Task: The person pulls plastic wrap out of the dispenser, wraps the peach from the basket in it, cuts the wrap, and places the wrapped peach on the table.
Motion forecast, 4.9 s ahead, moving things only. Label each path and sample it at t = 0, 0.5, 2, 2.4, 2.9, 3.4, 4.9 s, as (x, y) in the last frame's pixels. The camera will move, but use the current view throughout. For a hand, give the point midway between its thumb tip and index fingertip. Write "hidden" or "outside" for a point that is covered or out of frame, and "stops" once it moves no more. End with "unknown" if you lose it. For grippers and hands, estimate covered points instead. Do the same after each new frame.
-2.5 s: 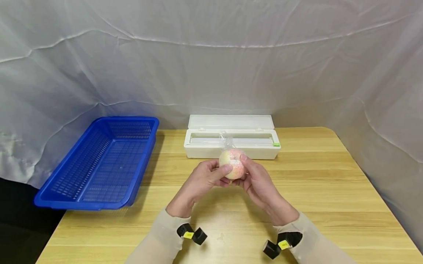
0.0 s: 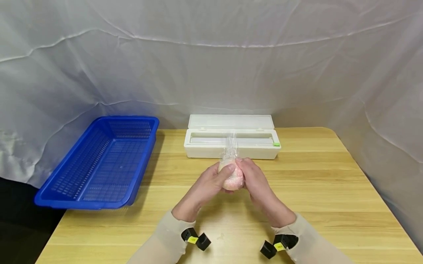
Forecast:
pink and yellow peach: (231, 175) (226, 172) (224, 167) (227, 158) (231, 160) (229, 169) (235, 181)
clear plastic wrap sheet: (231, 165) (225, 165) (223, 158) (229, 154) (235, 155) (233, 161) (242, 172)
left hand: (238, 166) (231, 162) (227, 157) (214, 148) (220, 152) (228, 168) (234, 180)
right hand: (237, 163) (229, 166) (233, 162) (242, 157) (243, 158) (248, 155) (261, 145)

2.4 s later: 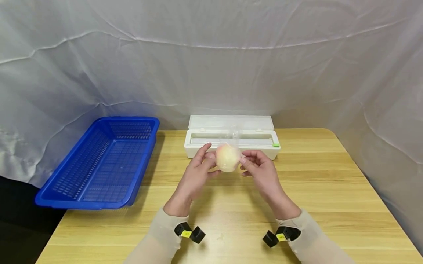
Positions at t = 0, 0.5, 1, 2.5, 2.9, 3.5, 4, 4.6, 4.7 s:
pink and yellow peach: (227, 158) (231, 160) (229, 169) (235, 181) (235, 178) (237, 179) stops
clear plastic wrap sheet: (229, 155) (235, 156) (233, 161) (242, 172) (240, 171) (242, 171) (242, 174) stops
left hand: (214, 149) (220, 152) (228, 168) (234, 180) (233, 178) (236, 179) (238, 178) stops
right hand: (242, 157) (243, 158) (248, 155) (261, 145) (247, 153) (243, 155) (241, 163) stops

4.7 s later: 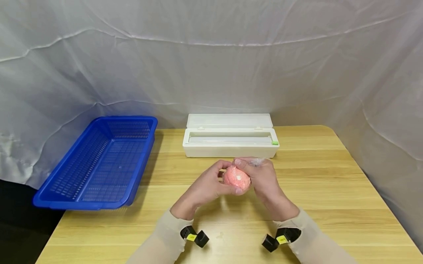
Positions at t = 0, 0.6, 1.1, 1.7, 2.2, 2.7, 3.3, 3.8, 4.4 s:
left hand: (240, 178) (240, 182) (237, 180) (239, 175) (236, 173) (239, 177) (237, 184) (231, 176) (230, 171)
right hand: (236, 162) (243, 157) (250, 150) (241, 158) (248, 155) (251, 153) (242, 162) (234, 166) (228, 168)

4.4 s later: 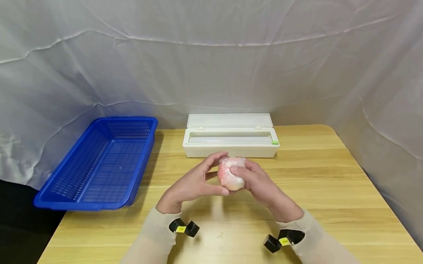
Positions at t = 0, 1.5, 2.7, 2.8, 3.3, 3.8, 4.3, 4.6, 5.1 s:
pink and yellow peach: (232, 174) (232, 179) (236, 172) (235, 170) (229, 166) (228, 164) (232, 166) stops
clear plastic wrap sheet: (233, 172) (232, 177) (236, 171) (235, 169) (229, 163) (228, 162) (232, 163) (234, 166) (233, 168)
left hand: (230, 171) (239, 167) (236, 165) (234, 163) (227, 159) (225, 159) (231, 162) (234, 164) (229, 157)
right hand: (228, 168) (231, 166) (238, 157) (237, 157) (232, 158) stops

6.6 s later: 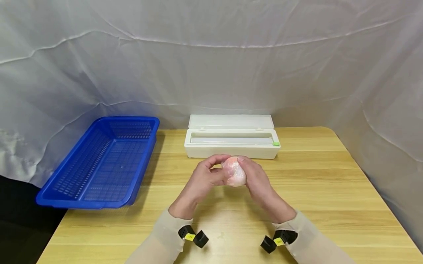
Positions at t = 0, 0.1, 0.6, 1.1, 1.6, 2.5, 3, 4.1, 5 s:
pink and yellow peach: (234, 172) (234, 171) (237, 170) (235, 172) (234, 173) (225, 165) (223, 164) (229, 163) (230, 164)
clear plastic wrap sheet: (234, 172) (234, 171) (237, 170) (235, 172) (234, 173) (225, 165) (223, 164) (229, 163) (230, 164)
left hand: (232, 164) (232, 163) (231, 158) (229, 159) (231, 160) (222, 155) (222, 155) (230, 159) (226, 158)

